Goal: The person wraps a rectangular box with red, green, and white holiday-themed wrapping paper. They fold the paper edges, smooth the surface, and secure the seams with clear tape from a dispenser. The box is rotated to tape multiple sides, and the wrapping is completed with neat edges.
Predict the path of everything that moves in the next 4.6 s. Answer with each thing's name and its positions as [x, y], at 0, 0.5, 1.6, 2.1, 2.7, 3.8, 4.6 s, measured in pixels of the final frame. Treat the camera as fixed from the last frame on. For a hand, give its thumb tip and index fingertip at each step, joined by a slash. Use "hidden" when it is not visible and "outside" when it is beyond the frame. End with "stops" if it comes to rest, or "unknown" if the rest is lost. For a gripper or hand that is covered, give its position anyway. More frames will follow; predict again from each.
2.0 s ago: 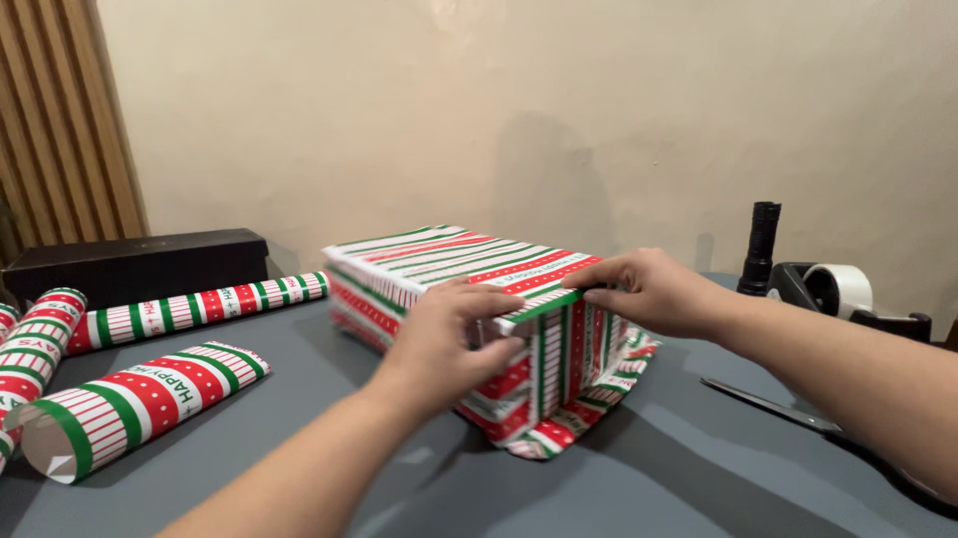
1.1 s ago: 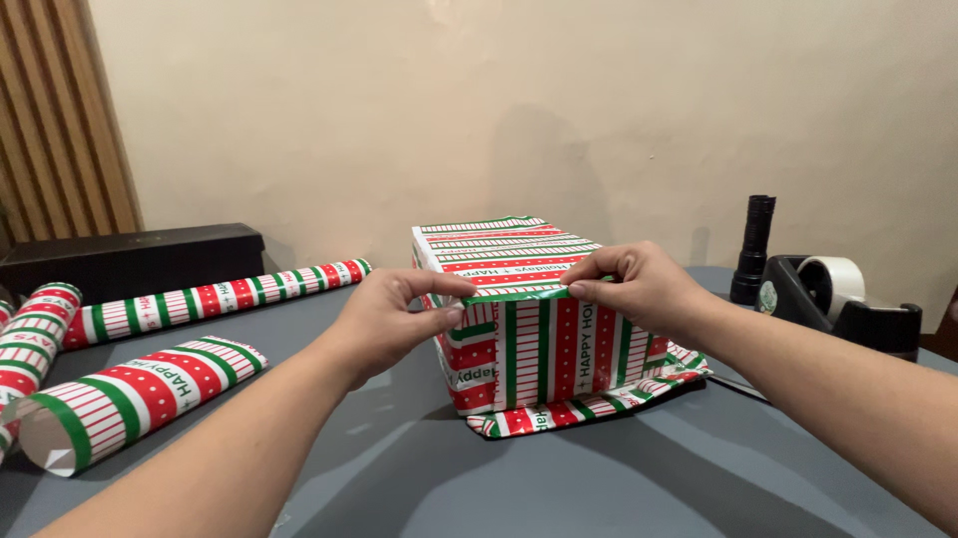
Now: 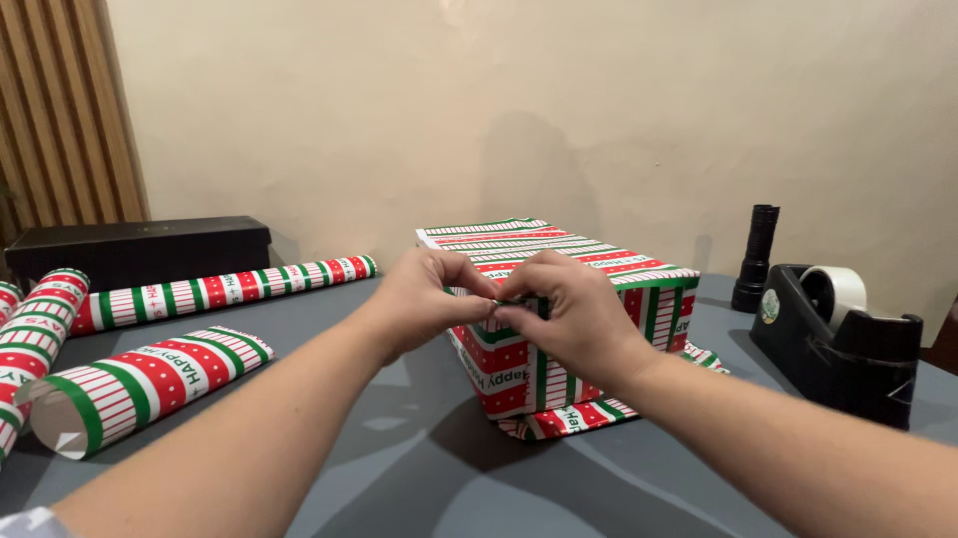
right hand: [502, 318]/[506, 302] [507, 326]/[501, 307] [567, 301]/[566, 296] [568, 302]/[561, 290] [868, 304]/[883, 336] [889, 323]/[887, 346] [880, 332]/[904, 354]

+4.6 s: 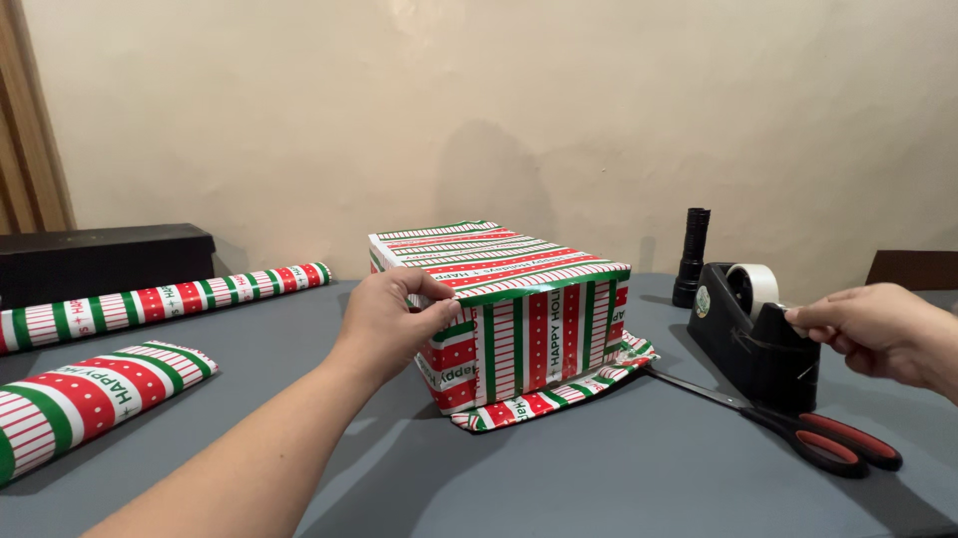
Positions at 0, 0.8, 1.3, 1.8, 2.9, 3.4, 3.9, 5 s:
piece of clear tape: [777, 308] [803, 349] [595, 318] [471, 303] [477, 298] [475, 295] [460, 307] [469, 306]
left hand: [452, 306]/[448, 302] [451, 307]/[447, 305] [451, 313]/[453, 304] [433, 313]/[447, 306] [455, 298]/[468, 309] [457, 299]/[451, 266] [426, 306]/[450, 267] [459, 308]/[447, 277]
right hand: [795, 317]/[815, 337] [817, 348]/[830, 364] [597, 321]/[572, 230] [483, 299]/[466, 258] [487, 294]/[501, 303] [492, 295]/[500, 300] [475, 311]/[483, 311] [481, 310]/[484, 276]

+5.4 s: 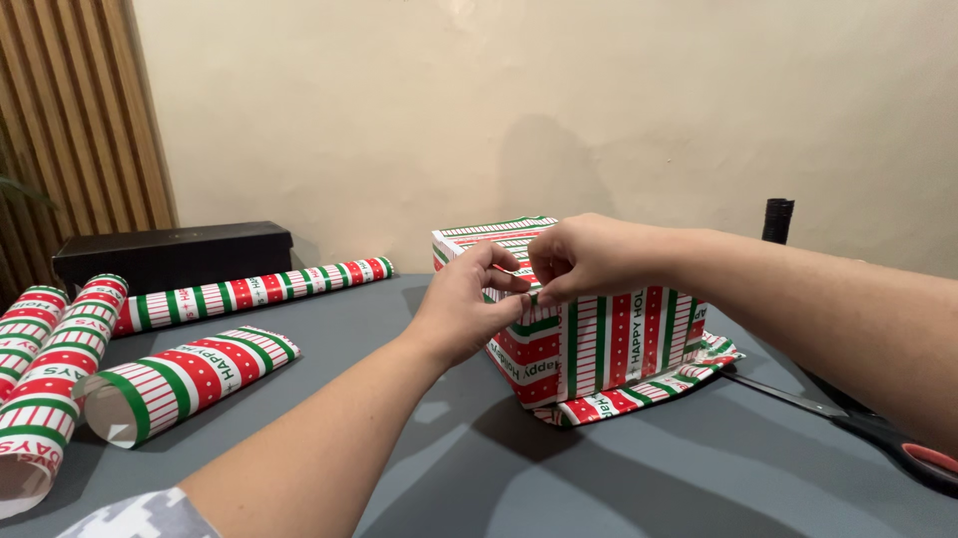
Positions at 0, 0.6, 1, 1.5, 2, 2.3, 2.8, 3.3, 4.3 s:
box wrapped in striped holiday paper: [572, 318] [574, 319] [573, 320] [535, 310] stops
left hand: [522, 302]/[517, 272] [528, 305]/[519, 277] [546, 314]/[525, 272] [435, 308]/[466, 280] [484, 295]/[469, 283] [502, 284]/[491, 266] [531, 294]/[538, 285] [525, 294]/[532, 289] [518, 294]/[524, 282]
right hand: [545, 302]/[559, 289] [560, 307]/[574, 294] [559, 323]/[561, 287] [646, 252]/[637, 239] [602, 277]/[609, 283] [602, 284]/[613, 289] [604, 290]/[616, 286] [601, 293]/[592, 287] [909, 287]/[913, 329]

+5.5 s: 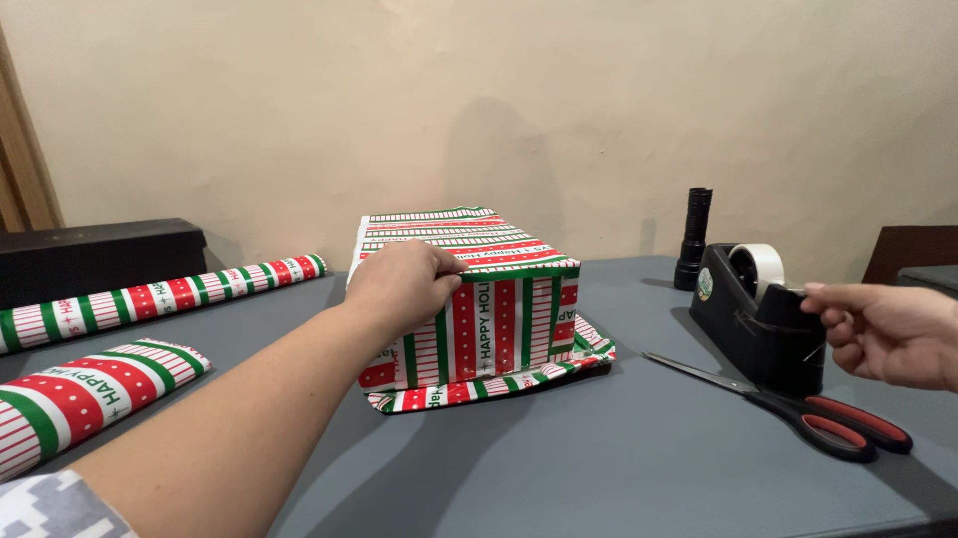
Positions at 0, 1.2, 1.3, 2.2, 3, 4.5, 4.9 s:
piece of clear tape: [793, 290] [607, 298] [564, 294] [503, 269] [468, 278] [460, 276] [456, 275]
left hand: [452, 284]/[459, 274] [487, 253]/[495, 241] [506, 260]/[514, 289] [481, 268]/[481, 278] [437, 281]/[444, 272] [426, 282]/[452, 269] [427, 281]/[450, 272]
right hand: [818, 283]/[811, 312] [608, 306]/[577, 230] [575, 297]/[539, 208] [519, 264]/[520, 286] [482, 277]/[489, 293] [475, 276]/[482, 286] [475, 272]/[491, 283]

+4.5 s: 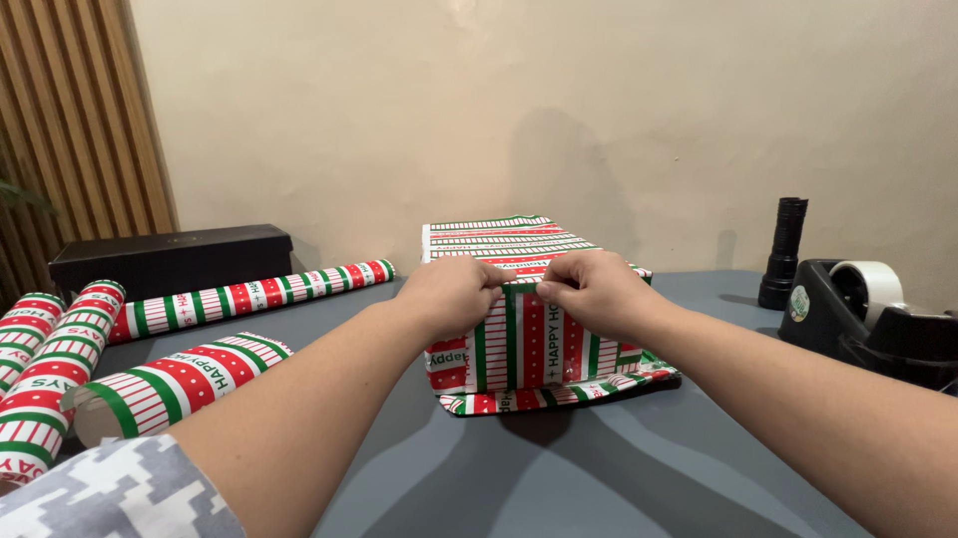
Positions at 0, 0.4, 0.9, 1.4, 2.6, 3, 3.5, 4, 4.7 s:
box wrapped in striped holiday paper: [533, 312] [532, 312] [532, 312] [532, 314] [485, 320] [484, 322] [487, 322] [479, 311] [482, 312]
left hand: [492, 293]/[517, 281] [493, 292]/[515, 283] [493, 291]/[515, 284] [490, 293]/[515, 283] [423, 313]/[457, 287] [540, 291]/[518, 253] [517, 299]/[521, 295] [508, 287]/[515, 278] [515, 287]/[519, 283]
right hand: [541, 288]/[547, 299] [541, 285]/[556, 296] [534, 288]/[563, 293] [554, 283]/[580, 270] [580, 306]/[583, 298] [559, 298]/[590, 300] [559, 310]/[591, 297] [806, 239]/[817, 235] [899, 283]/[899, 300]

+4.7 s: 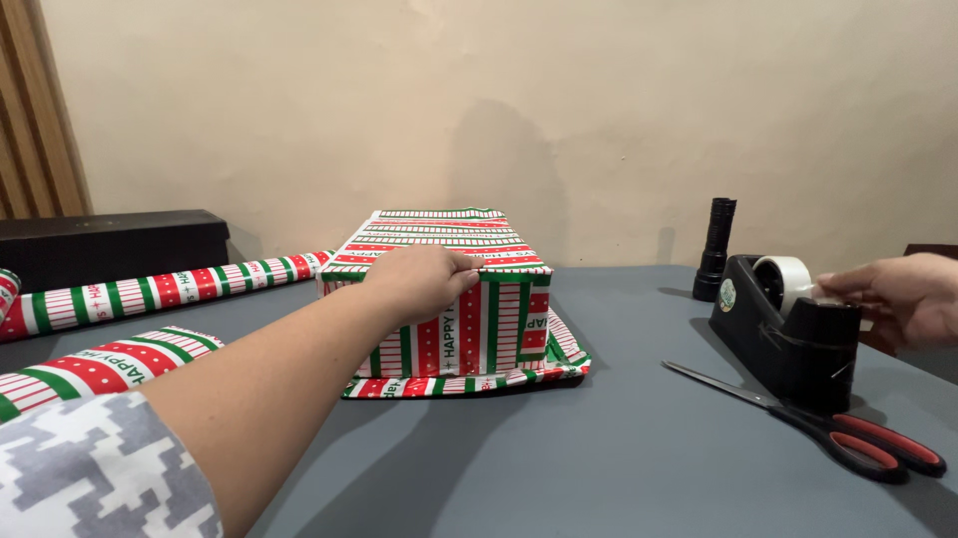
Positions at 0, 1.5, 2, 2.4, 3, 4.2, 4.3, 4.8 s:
piece of clear tape: [816, 287] [837, 336] [743, 306] [531, 275] [505, 276] stops
left hand: [475, 277]/[480, 274] [474, 276]/[480, 271] [464, 290]/[470, 261] [453, 281]/[465, 267] stops
right hand: [827, 279]/[827, 294] [851, 337]/[867, 353] [763, 310]/[744, 265] [540, 275]/[523, 245] [507, 280]/[503, 259] [502, 282]/[553, 280] [509, 274]/[549, 276] [502, 292]/[539, 274]

